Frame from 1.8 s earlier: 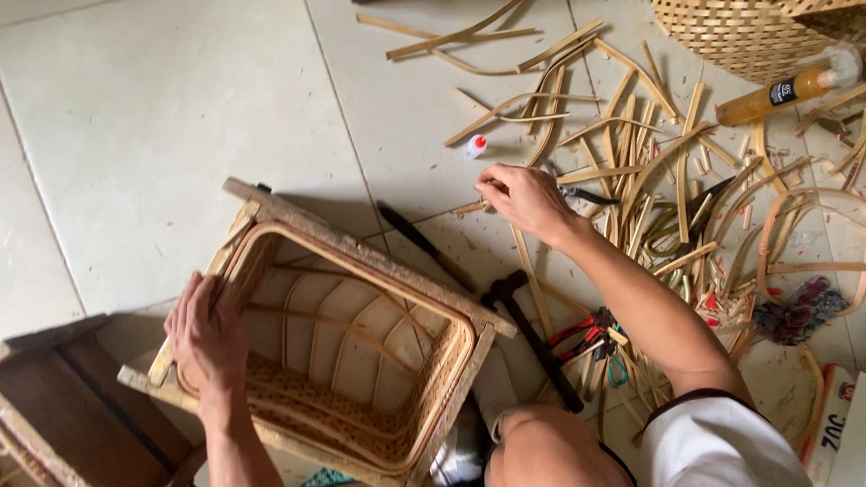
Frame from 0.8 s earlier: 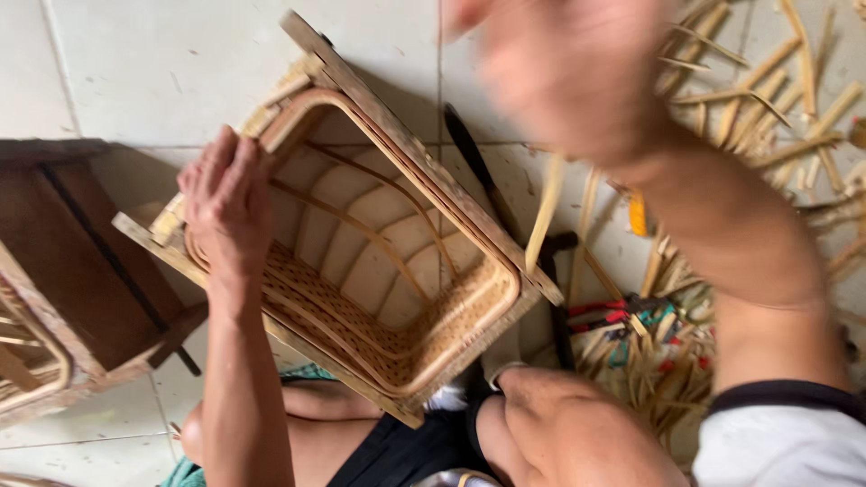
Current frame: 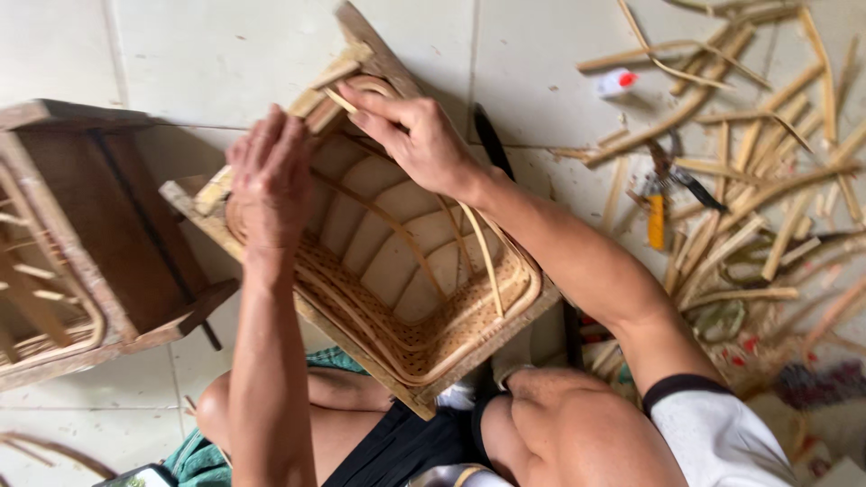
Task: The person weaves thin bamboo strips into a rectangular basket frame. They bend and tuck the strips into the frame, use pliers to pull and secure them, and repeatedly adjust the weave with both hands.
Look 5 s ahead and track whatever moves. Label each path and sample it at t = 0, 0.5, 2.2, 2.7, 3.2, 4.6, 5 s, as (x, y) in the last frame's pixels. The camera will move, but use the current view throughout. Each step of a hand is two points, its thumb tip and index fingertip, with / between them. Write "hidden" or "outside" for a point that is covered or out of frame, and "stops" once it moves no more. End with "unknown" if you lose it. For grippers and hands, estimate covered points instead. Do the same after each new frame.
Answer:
woven basket in rectangular wooden mold: (379, 230) (381, 230) (392, 244) (382, 234) (372, 237) (376, 230) (385, 244)
thin curved bamboo strip: (453, 189) (446, 198) (389, 157) stops
thin curved bamboo strip: hidden hidden hidden (556, 256) (419, 241) (401, 225) (398, 202)
left hand: (304, 136)/(299, 117) (304, 140)/(316, 109) (275, 195)/(242, 156) (274, 189)/(243, 196) (272, 190)/(239, 168) (289, 180)/(221, 131) (275, 182)/(231, 193)
right hand: (355, 118)/(341, 87) (341, 147)/(328, 126) unknown

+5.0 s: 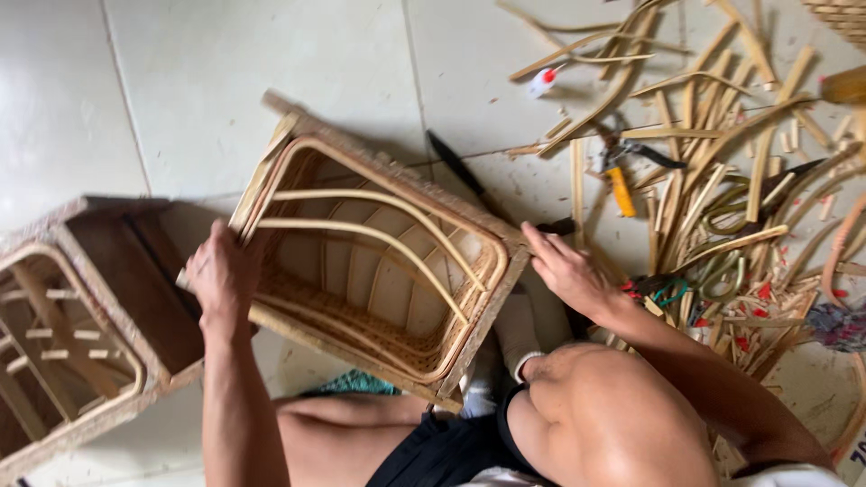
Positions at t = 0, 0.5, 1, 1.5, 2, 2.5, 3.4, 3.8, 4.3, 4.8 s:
woven basket in rectangular wooden mold: (372, 260) (356, 220) (373, 229) (384, 218) (362, 250) (358, 254) (368, 263) (367, 255) (369, 243) (369, 243)
dark hammer: (562, 233) (562, 233) (562, 233) (560, 259) (589, 268) (544, 234) (404, 121) (540, 134) (556, 250) (555, 260)
left hand: (269, 227)/(235, 245) (251, 238)/(224, 258) (292, 311)/(270, 318) (285, 342)/(283, 327) (462, 322)/(436, 275) (453, 323)/(439, 288) (323, 148)/(314, 171) (322, 162)/(313, 167) (397, 215)/(354, 177) (319, 194)/(281, 156)
right hand: (531, 262)/(525, 224) (500, 134)/(485, 102) (565, 254)/(576, 231) (587, 265)/(594, 259) (603, 266)/(595, 255) (546, 259)/(550, 240) (439, 162)/(426, 145) (551, 182)/(548, 162) (559, 268)/(566, 245) (553, 278)/(561, 248)

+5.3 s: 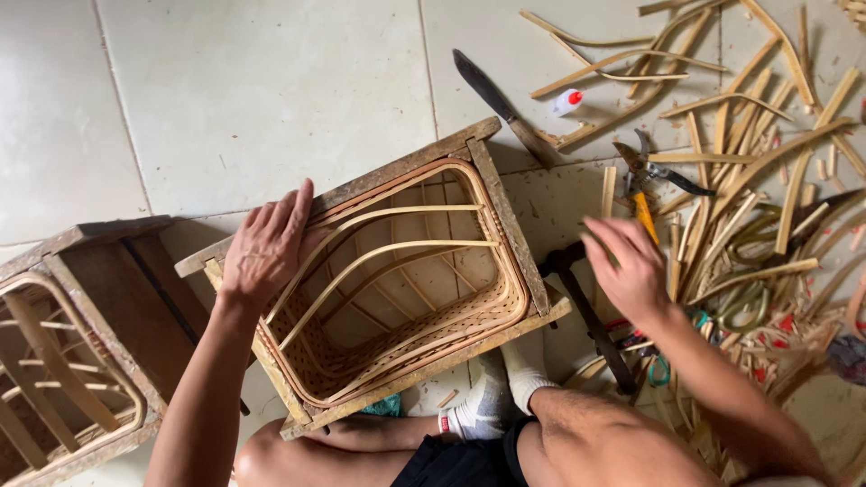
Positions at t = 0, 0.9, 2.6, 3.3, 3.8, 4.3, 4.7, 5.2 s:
woven basket in rectangular wooden mold: (386, 281) (347, 283) (366, 282) (364, 285) (369, 293) (365, 292) (361, 291) (368, 288)
slightly bent bamboo strip: hidden hidden (685, 159) (596, 213) (659, 253) (649, 252) (641, 252) (631, 252)
left hand: (321, 234)/(302, 181) (378, 363)/(384, 317) (448, 375)/(437, 335) (515, 324)/(505, 309) (506, 320)/(501, 315) (484, 331)/(485, 321) (479, 329)/(482, 317) (517, 350)/(511, 344)
right hand: (581, 237)/(585, 222) (629, 148)/(625, 131) (695, 79)/(701, 32) (566, 162)/(559, 135) (632, 256)/(635, 239) (613, 245)/(608, 232) (629, 349)/(653, 344) (607, 323)/(647, 294)

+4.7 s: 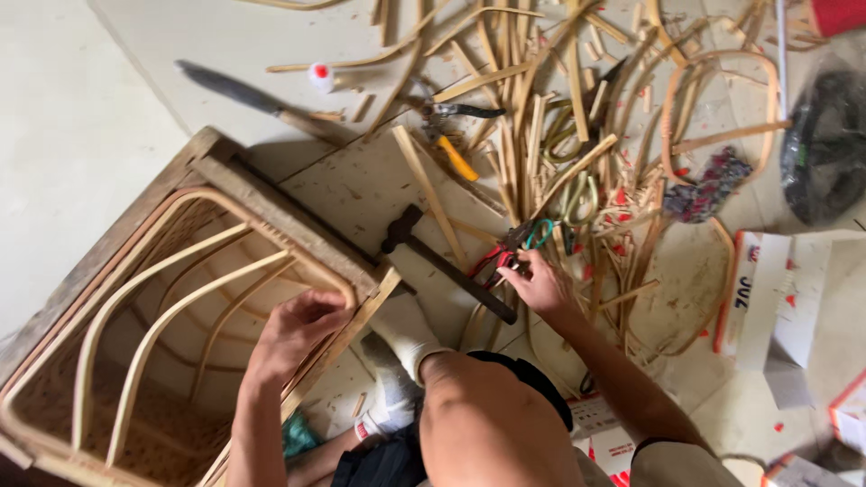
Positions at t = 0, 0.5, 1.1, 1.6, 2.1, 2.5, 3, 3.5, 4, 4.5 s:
woven basket in rectangular wooden mold: (176, 338) (150, 338) (150, 338) (150, 338) (150, 338) (150, 338) (149, 340) (140, 347) (126, 359) (169, 335)
red-handled pliers: (501, 257) (490, 239) (478, 248) (498, 180) (380, 259) (410, 259) (337, 250) (326, 252) (359, 217) (408, 267)
straight flat bamboo strip: (429, 196) (429, 196) (429, 196) (375, 93) (326, 162) stops
left hand: (340, 316)/(342, 303) (353, 325)/(346, 321) (380, 335)/(382, 326) (428, 283)/(411, 258) (381, 294)/(400, 283) (332, 308)/(345, 281) (359, 296)/(360, 285) (365, 294)/(363, 287) (341, 322)/(312, 292) (333, 343)/(302, 311)
right hand: (497, 269)/(518, 254) (475, 253)/(498, 213) (489, 247)/(461, 228) (507, 165)/(521, 160) (429, 263)/(405, 204) (438, 251)/(429, 231) (383, 225)/(344, 207) (367, 241)/(356, 204) (409, 220)/(390, 201) (425, 280)/(441, 270)

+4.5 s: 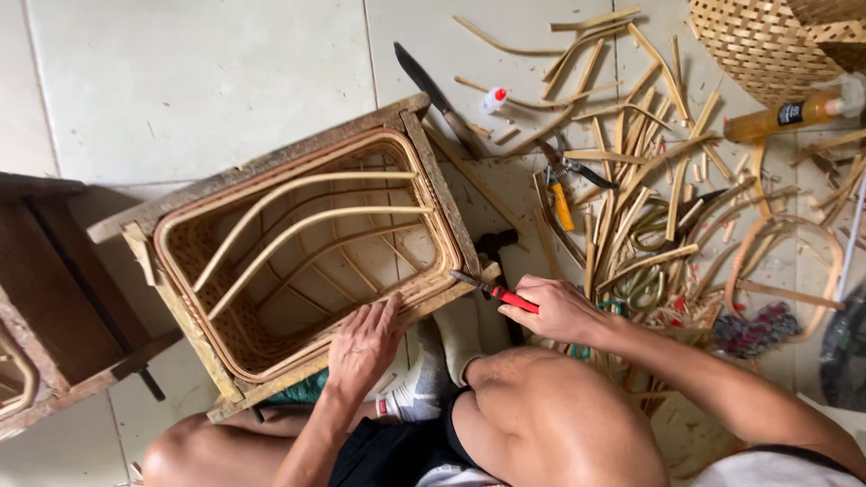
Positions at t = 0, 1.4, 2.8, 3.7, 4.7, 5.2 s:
woven basket in rectangular wooden mold: (304, 257) (300, 267) (292, 269) (284, 285) (306, 262) (305, 266)
red-handled pliers: (498, 291) (529, 230) (585, 330) (528, 272) stops
short curved bamboo strip: hidden hidden hidden (577, 59) (412, 185) (411, 189)
left hand: (403, 329)/(394, 289) (377, 172)/(339, 153) (367, 370)/(347, 302) (353, 388)/(347, 331) (405, 340)/(391, 309) (405, 340)/(393, 311)
right hand: (506, 308)/(520, 307) (498, 271)/(517, 273) (569, 352)/(575, 344) (553, 88)/(539, 77) (378, 160)/(377, 130) (383, 172)/(377, 146)

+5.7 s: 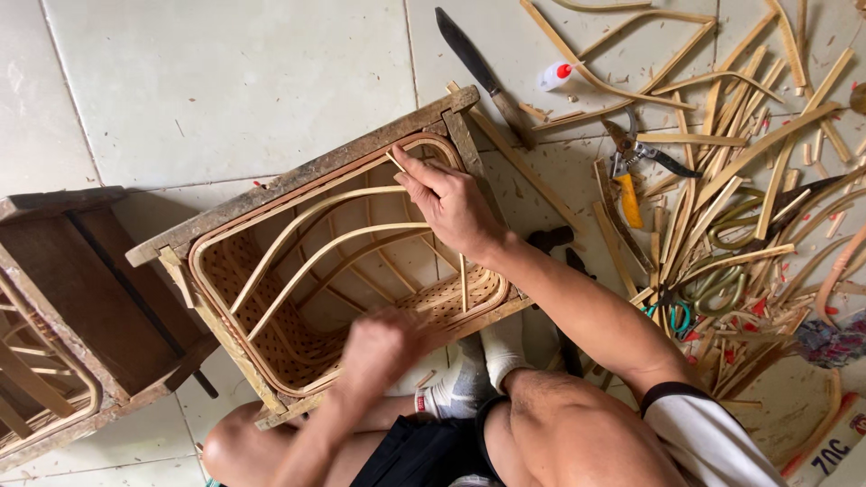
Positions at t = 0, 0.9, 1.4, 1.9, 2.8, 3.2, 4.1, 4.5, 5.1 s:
woven basket in rectangular wooden mold: (345, 268) (338, 279) (341, 287) (350, 268) (372, 260) (374, 256) (355, 273) (362, 278) (377, 266)
short curved bamboo strip: (444, 216) (447, 247) (452, 215) stops
short flat bamboo strip: outside outside outside (603, 100) (423, 230) (410, 244) (415, 265) (413, 252) (413, 252)
bowed bamboo strip: (595, 80) (595, 80) (595, 80) (595, 80) (595, 80) (595, 80) (595, 80) (595, 80) (519, 134)
left hand: (421, 311)/(421, 285) (366, 186)/(384, 161) (352, 202)/(311, 176) (362, 193)/(322, 144) (426, 362)/(419, 333) (433, 368)/(418, 325) (330, 212)/(343, 184) (335, 303)/(314, 270) (388, 394)/(373, 361)
right hand: (401, 181)/(394, 149) (378, 204)/(379, 189) (641, 4)/outside outside (394, 199)/(383, 173) (378, 209)/(366, 183) (358, 226)/(344, 199) (500, 1)/outside (498, 88)/(497, 43)

